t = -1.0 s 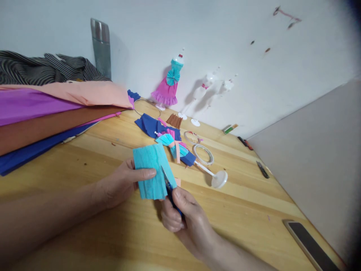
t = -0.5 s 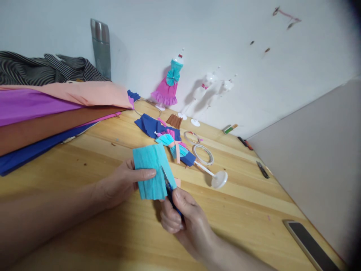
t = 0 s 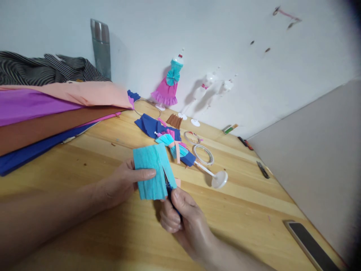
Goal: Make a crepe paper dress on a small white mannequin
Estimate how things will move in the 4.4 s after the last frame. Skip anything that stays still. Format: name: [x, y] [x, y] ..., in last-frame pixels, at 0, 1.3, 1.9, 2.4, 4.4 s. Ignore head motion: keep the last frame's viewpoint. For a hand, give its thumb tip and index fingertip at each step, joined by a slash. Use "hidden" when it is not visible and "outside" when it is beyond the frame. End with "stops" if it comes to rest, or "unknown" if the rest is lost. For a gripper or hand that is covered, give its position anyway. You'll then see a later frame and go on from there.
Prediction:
turquoise crepe paper piece: [153, 172] [152, 172] [149, 164] [158, 170] hidden
blue thread snips: [171, 194] [173, 192] [180, 187] [188, 178] [181, 177]
left hand: [159, 172]/[163, 174] [160, 171]/[164, 173] [158, 163]/[160, 163] [161, 180]/[167, 177] unknown
right hand: [173, 189]/[174, 212] [177, 185]/[169, 205] [171, 196]/[168, 197] [171, 183]/[184, 190] [180, 177]/[177, 187]

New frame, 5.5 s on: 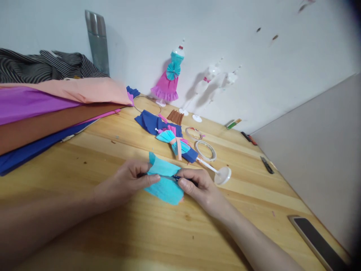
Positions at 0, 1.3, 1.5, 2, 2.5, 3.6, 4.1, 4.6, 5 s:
turquoise crepe paper piece: [165, 181] [165, 183] [165, 183] [165, 181] [165, 182] [164, 188] [165, 191] [165, 194] [165, 197]
blue thread snips: [177, 178] [175, 180] [175, 180] [176, 177] [177, 179] [174, 181] [173, 183] [173, 183] [171, 186]
left hand: [162, 179]/[158, 193] [159, 178]/[154, 191] [159, 178]/[154, 190] [161, 177]/[162, 187] [160, 176]/[161, 187] [161, 181]/[149, 193] unknown
right hand: [176, 179]/[180, 194] [175, 182]/[179, 194] [175, 182]/[178, 195] [178, 180]/[185, 195] [178, 178]/[185, 195] [172, 183]/[175, 196] [170, 186]/[171, 197] [171, 186]/[172, 196] [168, 189]/[172, 201]

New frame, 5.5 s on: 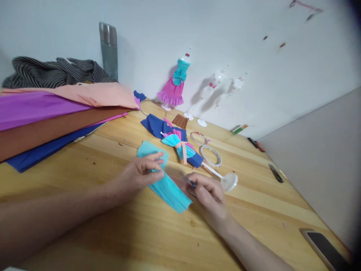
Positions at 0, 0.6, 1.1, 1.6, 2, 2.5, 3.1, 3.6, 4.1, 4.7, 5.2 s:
turquoise crepe paper piece: [170, 192] [175, 190] [171, 175] [162, 162] [166, 172] [171, 188] [173, 186] [173, 181] [177, 185] [173, 167] [175, 172]
turquoise crepe paper offcut: [151, 153] [119, 134] stops
blue thread snips: [191, 183] [209, 170] [210, 179] [197, 169] [202, 181] [202, 189] stops
left hand: [164, 172]/[163, 179] [169, 175]/[157, 187] [169, 172]/[169, 170] [167, 165]/[165, 169] [169, 172]/[165, 179] [172, 190]/[164, 196] [170, 179]/[156, 189] [169, 176]/[159, 189] [166, 177]/[177, 167] [162, 160]/[162, 167] [162, 163]/[162, 160]
right hand: [194, 186]/[183, 193] [196, 175]/[191, 167] [183, 176]/[188, 185] [183, 173]/[188, 166] [205, 187]/[202, 179] [177, 188]/[178, 188] [177, 180]/[180, 185] [179, 184]/[182, 165] [193, 182]/[186, 181] [193, 167]/[193, 173] [195, 169]/[194, 168]

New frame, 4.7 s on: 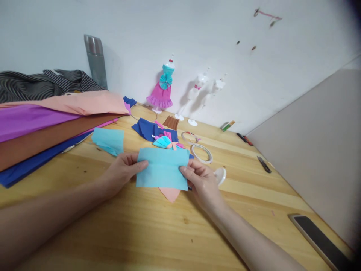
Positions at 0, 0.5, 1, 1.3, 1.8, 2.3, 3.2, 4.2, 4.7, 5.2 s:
turquoise crepe paper piece: [162, 168] [165, 172] [164, 174] [161, 165] [161, 168] [163, 175] [163, 173] [159, 190] [167, 189] [166, 175]
left hand: [151, 162]/[153, 169] [152, 165]/[152, 162] [150, 168]/[153, 165] [148, 160]/[149, 166] [148, 160]/[149, 160] [144, 159]/[150, 168] [151, 166]/[151, 162] [160, 181]/[162, 170] [155, 186]/[156, 193] [155, 172]/[154, 175]
right hand: [180, 166]/[182, 172] [183, 167]/[183, 167] [188, 171]/[180, 165] [177, 174]/[175, 161] [183, 165]/[182, 164] [184, 168]/[184, 171] [180, 167]/[179, 161] [168, 181]/[168, 177] [179, 170]/[180, 168] [186, 163]/[181, 157]

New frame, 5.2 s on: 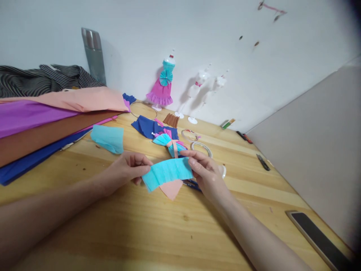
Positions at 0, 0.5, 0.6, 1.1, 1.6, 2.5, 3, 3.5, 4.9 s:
turquoise crepe paper piece: [166, 172] [162, 176] [164, 178] [160, 183] [157, 180] [150, 195] [154, 193] [162, 184] [147, 166]
left hand: [155, 170]/[154, 173] [153, 161]/[150, 172] [155, 167]/[156, 165] [156, 176]/[148, 182] [157, 169]/[156, 176] [161, 173]/[172, 176] [156, 167]/[170, 172] unknown
right hand: [187, 161]/[181, 155] [178, 167]/[177, 165] [178, 165]/[177, 165] [177, 170]/[172, 169] [169, 178]/[173, 184] [166, 187]/[163, 189] [167, 180]/[164, 191] [169, 174]/[173, 187] [169, 178]/[168, 181]

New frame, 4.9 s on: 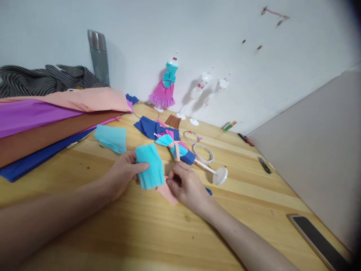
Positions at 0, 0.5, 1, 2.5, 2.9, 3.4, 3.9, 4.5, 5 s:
turquoise crepe paper piece: [150, 166] [148, 162] [156, 164] [162, 164] [164, 165] [166, 174] [165, 161] [164, 163] [162, 164]
small peach crepe paper piece: [168, 191] [174, 193] [164, 188] [164, 186] [164, 187] [164, 188] [162, 183] [160, 183] [155, 186]
left hand: [155, 163]/[154, 165] [154, 161]/[154, 163] [161, 172]/[163, 171] [163, 174]/[163, 179] [167, 178]/[167, 176] [161, 174]/[163, 172] [166, 175]/[169, 174] [166, 176]/[167, 178] [168, 176]/[166, 182]
right hand: [171, 178]/[171, 181] [171, 180]/[173, 178] [166, 174]/[170, 177] [167, 173]/[170, 176] [170, 170]/[171, 172] [176, 172]/[174, 170] [173, 171]/[172, 168] [170, 171]/[172, 176] [165, 174]/[168, 180]

